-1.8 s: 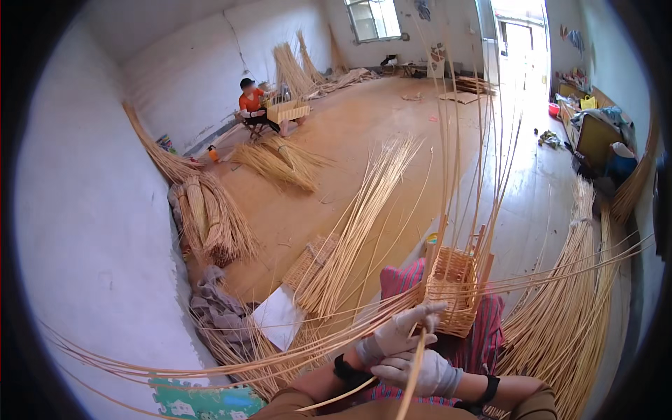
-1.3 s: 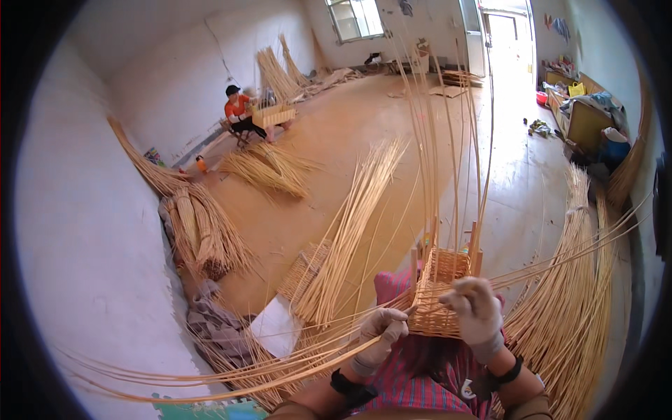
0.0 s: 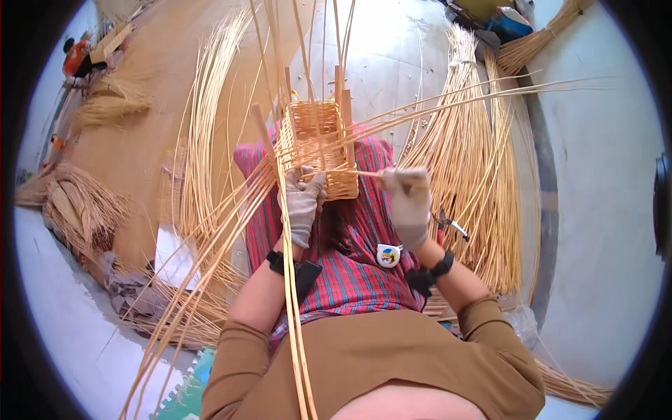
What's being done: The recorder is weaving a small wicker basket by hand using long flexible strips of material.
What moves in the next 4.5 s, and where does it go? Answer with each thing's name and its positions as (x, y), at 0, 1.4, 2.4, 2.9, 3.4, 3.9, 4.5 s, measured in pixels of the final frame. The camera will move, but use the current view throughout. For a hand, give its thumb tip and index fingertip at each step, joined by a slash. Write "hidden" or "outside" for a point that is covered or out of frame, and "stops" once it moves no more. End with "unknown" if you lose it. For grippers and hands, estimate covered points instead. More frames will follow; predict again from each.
left hand: (323, 173)/(313, 172) (319, 168)/(321, 168) (299, 204)/(287, 159) (268, 186)/(265, 185) (298, 211)/(276, 163) (283, 218)/(275, 198) (313, 170)/(295, 156)
right hand: (383, 177)/(393, 174) (364, 137)/(363, 125) (327, 197)/(324, 173) (324, 196)/(325, 165) (288, 315)/(294, 293) (381, 143)/(370, 147) (370, 160)/(366, 157)

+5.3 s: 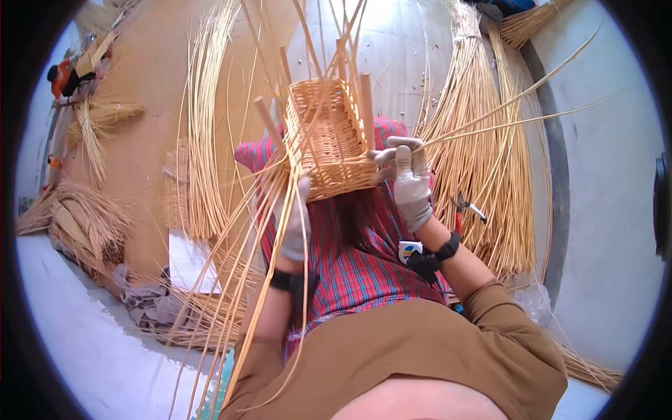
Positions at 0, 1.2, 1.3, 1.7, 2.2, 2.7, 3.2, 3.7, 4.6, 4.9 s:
small wicker basket with long strips: (328, 139) (323, 137) (324, 137) (325, 131) (319, 132) (314, 135) (314, 129) (304, 138) (314, 132) (315, 127)
left hand: (307, 181)/(287, 161) (358, 167)/(354, 139) (351, 173)/(349, 146) (332, 189)/(331, 160) (333, 186)/(326, 161) (319, 187)/(295, 181) (316, 179)/(296, 174) (315, 177)/(295, 174) (311, 177)/(294, 173) (309, 179)/(291, 171)
right hand: (405, 147)/(395, 142) (387, 157)/(403, 155) (383, 164)/(400, 160) (382, 189)/(389, 187) (337, 143)/(334, 121) (328, 164)/(323, 138) (334, 156)/(338, 147) (331, 108)/(333, 118) (243, 145)/(207, 122) (238, 26)/(229, 26)

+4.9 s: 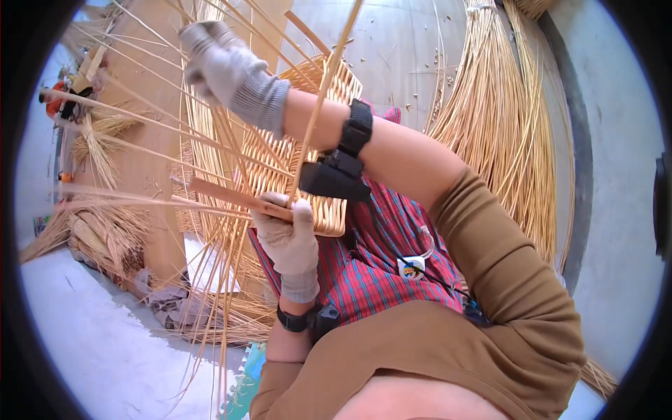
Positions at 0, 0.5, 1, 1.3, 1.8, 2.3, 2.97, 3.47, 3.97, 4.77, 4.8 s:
small wicker basket with long strips: (299, 149) (298, 150) (300, 154) (303, 151) (308, 156) (315, 160) (306, 151) (335, 150) (348, 144) (341, 155) (349, 154)
left hand: (302, 204)/(281, 198) (308, 189)/(289, 187) (351, 198)/(311, 155) (351, 194)/(327, 151) (367, 171)/(325, 134) (318, 179)/(292, 156) (344, 74)/(325, 62) (310, 225)/(292, 200) (309, 208)/(285, 175) (314, 208)/(281, 171) (323, 209)/(286, 168)
right hand: (187, 46)/(181, 45) (328, 163)/(328, 135) (389, 63)/(358, 69) (412, 87)/(376, 107) (455, 87)/(433, 95) (347, 131)/(348, 107) (334, 133)/(344, 125) (362, 133)/(363, 126) (288, 116)/(330, 86) (314, 154)/(292, 125) (348, 157)/(321, 137)

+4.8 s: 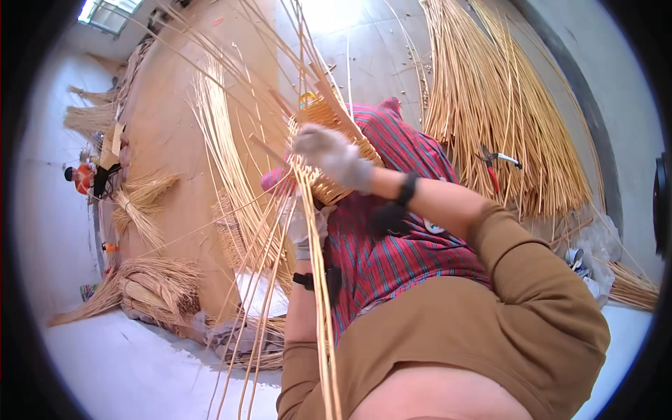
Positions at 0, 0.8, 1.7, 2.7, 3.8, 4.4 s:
small wicker basket with long strips: (332, 147) (312, 154) (314, 156) (309, 153) (314, 165) (310, 150)
left hand: (336, 205)/(296, 182) (318, 165)/(314, 169) (306, 219)/(298, 214) (300, 242)/(306, 228) (309, 179)/(293, 177) (329, 158)/(320, 154)
right hand: (316, 138)/(295, 133) (339, 131)/(336, 117) (378, 163)/(378, 172) (359, 117)/(351, 129) (247, 134)/(226, 110) (375, 132)/(373, 126)

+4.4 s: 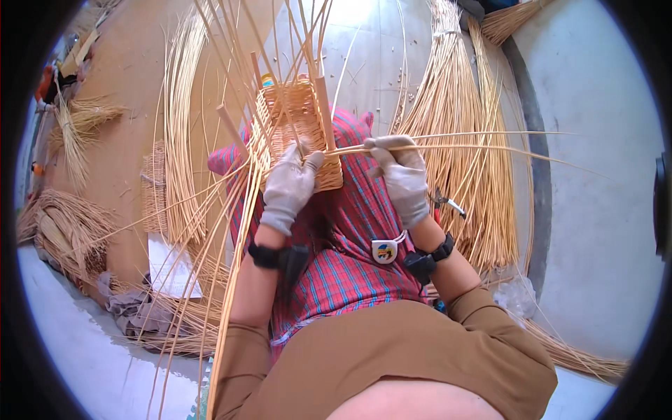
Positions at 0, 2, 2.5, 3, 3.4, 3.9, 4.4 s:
left hand: (314, 154)/(304, 144) (293, 151)/(298, 146) (308, 142)/(305, 149) (251, 193)/(250, 191) (271, 223)/(256, 181) (229, 210)/(233, 183) (290, 164)/(263, 131)
right hand: (374, 150)/(376, 143) (318, 120)/(318, 100) (380, 127)/(374, 119) (326, 207)/(320, 205) (292, 303)/(290, 282) (360, 135)/(355, 140) (355, 133)/(352, 130)

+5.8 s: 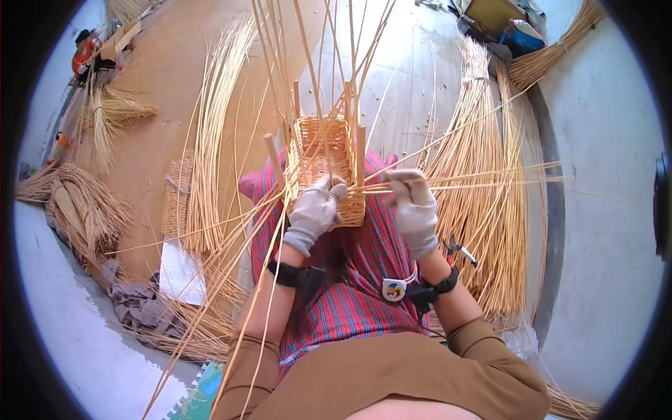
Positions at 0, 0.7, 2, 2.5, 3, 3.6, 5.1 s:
small wicker basket with long strips: (324, 170) (316, 174) (330, 175) (350, 175) (340, 174) (340, 174) (328, 182)
left hand: (336, 187)/(333, 181) (356, 201)/(347, 162) (308, 230)/(302, 209) (305, 222)/(290, 194) (278, 228)/(275, 211) (326, 202)/(316, 182) (290, 225)/(303, 224)
right hand: (393, 184)/(392, 177) (419, 148)/(412, 136) (345, 171)/(361, 153) (300, 145)/(321, 131) (270, 158)/(277, 132) (374, 198)/(372, 190) (293, 261)/(273, 244)

